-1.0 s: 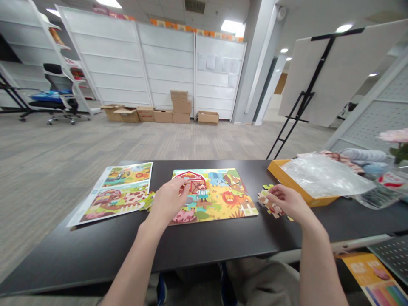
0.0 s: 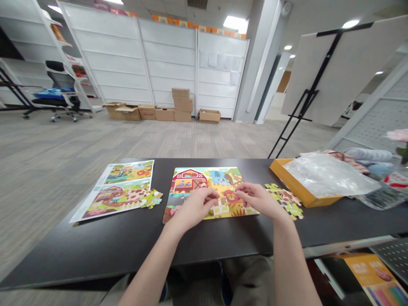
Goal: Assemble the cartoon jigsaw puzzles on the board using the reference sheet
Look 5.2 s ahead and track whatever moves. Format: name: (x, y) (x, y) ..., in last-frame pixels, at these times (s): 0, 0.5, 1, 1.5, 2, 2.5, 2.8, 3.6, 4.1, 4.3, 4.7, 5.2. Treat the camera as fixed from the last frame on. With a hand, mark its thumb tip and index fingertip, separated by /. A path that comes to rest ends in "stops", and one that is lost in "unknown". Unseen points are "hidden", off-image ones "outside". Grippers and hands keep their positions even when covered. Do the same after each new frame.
lime green grass puzzle piece: hidden hidden hidden hidden hidden hidden hidden (292, 210) (276, 214) (271, 217) stops
left hand: (216, 201)/(220, 201) (221, 213)/(221, 207) (221, 218)/(224, 208) stops
right hand: (234, 194)/(235, 195) (246, 189)/(245, 191) (247, 191)/(246, 193) (246, 192)/(246, 195) (262, 191)/(262, 194) (284, 197)/(286, 198) (286, 196)/(285, 197) (295, 205)/(300, 205) (278, 205)/(280, 206) (270, 209)/(272, 210) (287, 196)/(294, 199) (287, 198)/(296, 200)

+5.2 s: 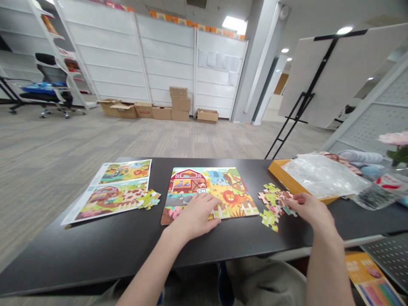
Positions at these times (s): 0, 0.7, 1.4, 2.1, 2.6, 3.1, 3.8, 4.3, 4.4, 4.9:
pink and brown cow puzzle piece: (286, 197) (245, 181) (218, 193) (215, 191) (216, 191) (216, 193) (222, 191) (223, 193) stops
left hand: (218, 220)/(222, 208) (218, 198)/(217, 195) (215, 192)/(208, 190) (223, 196)/(214, 186) (214, 193)/(209, 185) (208, 188)/(203, 186) (201, 201)/(205, 197) (205, 201)/(206, 201) (208, 201)/(208, 202) (217, 195)/(217, 193)
right hand: (285, 199)/(293, 200) (248, 187)/(251, 182) (225, 194)/(224, 186) (223, 187)/(223, 185) (223, 185)/(224, 183) (224, 187)/(225, 184) (228, 189)/(228, 189) (230, 192)/(228, 193) (231, 193)/(229, 193) (242, 190)/(241, 189)

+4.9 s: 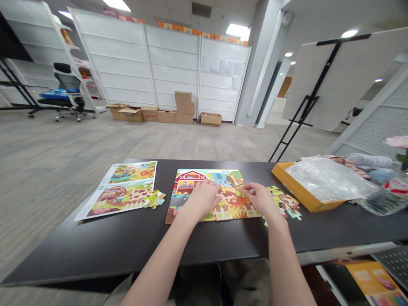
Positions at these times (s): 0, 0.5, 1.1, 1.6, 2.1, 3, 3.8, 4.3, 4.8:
pink and brown cow puzzle piece: (228, 195) (227, 195) (228, 198) (227, 194) (226, 191) (226, 195) (220, 193) stops
green puzzle piece with cream and brown edge: hidden hidden (270, 199) (272, 196) (260, 188) (237, 188) (232, 185) stops
left hand: (220, 196)/(219, 194) (221, 198)/(223, 195) (219, 199)/(224, 194) (223, 196)/(227, 190) (220, 194)/(224, 190) (237, 198)/(239, 191) (224, 191)/(226, 191) stops
right hand: (245, 191)/(243, 191) (256, 188)/(254, 188) (267, 201)/(271, 196) (269, 200)/(274, 192) (260, 183)/(260, 181) (237, 192)/(236, 185) (238, 185)/(236, 184) (245, 181)/(239, 182) (237, 186)/(236, 184)

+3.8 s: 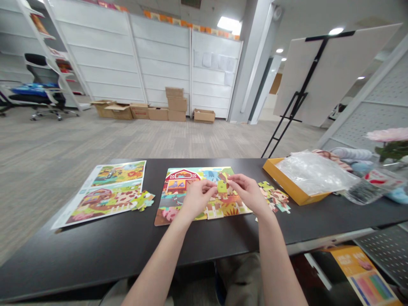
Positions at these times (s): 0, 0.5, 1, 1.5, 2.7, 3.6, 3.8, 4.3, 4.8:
pink and brown cow puzzle piece: (211, 191) (209, 190) (210, 191) (213, 193) (195, 192) (216, 231) stops
green puzzle piece with cream and brown edge: (223, 183) (222, 184) (223, 185) (227, 186) (214, 196) (252, 182) (255, 183) (252, 186) (252, 188)
left hand: (215, 189)/(217, 189) (213, 188)/(215, 188) (215, 188)/(216, 188) (210, 198)/(212, 190) (194, 186)/(192, 184) (209, 222)/(206, 226) (209, 225)/(207, 227) (179, 198)/(180, 197) (144, 205)/(142, 195)
right hand: (229, 182)/(227, 182) (235, 178)/(230, 180) (227, 184)/(227, 182) (232, 184)/(231, 181) (222, 193)/(225, 193) (258, 180)/(260, 179) (261, 181)/(262, 180) (260, 184)/(259, 182) (259, 186)/(260, 183)

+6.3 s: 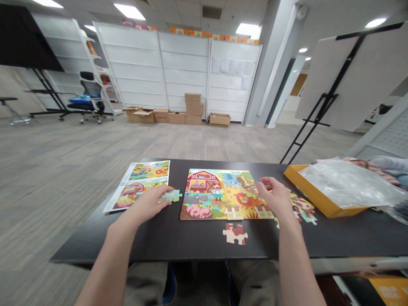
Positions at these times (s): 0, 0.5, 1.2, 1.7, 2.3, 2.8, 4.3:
green puzzle piece with cream and brown edge: (255, 188) (245, 181) hidden hidden hidden hidden hidden
pale blue sky puzzle piece: (171, 196) (188, 189) (234, 166) (226, 171) (221, 173) (220, 173) (226, 172)
mint and green puzzle piece: (171, 197) (171, 197) (171, 197) (171, 197) (171, 197) (173, 196) (239, 171)
left hand: (169, 200)/(173, 191) (187, 195)/(187, 181) (215, 200)/(215, 192) (215, 199)/(213, 193) (215, 200)/(214, 193) (171, 199)/(176, 188) (210, 199)/(209, 192)
right hand: (259, 183)/(259, 182) (249, 181)/(249, 180) (238, 167)/(238, 164) (230, 171)/(230, 169) (225, 173)/(223, 173) (224, 172)/(223, 173) (239, 167)/(241, 168)

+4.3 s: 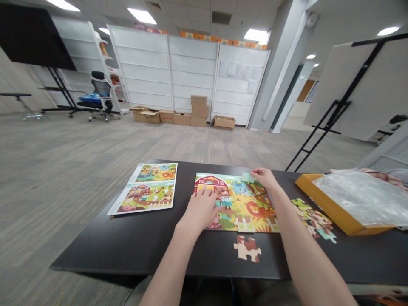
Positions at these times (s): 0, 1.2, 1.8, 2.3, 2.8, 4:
green puzzle piece with cream and brown edge: hidden hidden (254, 186) (270, 182) (278, 192) hidden
mint and green puzzle piece: (248, 178) (226, 184) (223, 193) (223, 196) (222, 197) (225, 193)
left hand: (220, 207)/(218, 199) (229, 193)/(227, 188) (219, 199)/(220, 191) (217, 201)/(220, 195) (217, 201)/(219, 196) (221, 199)/(223, 192)
right hand: (249, 173)/(251, 174) (233, 184)/(233, 181) (253, 193)/(255, 184) (274, 182)/(272, 179) (277, 184)/(280, 181) (284, 191)/(283, 188)

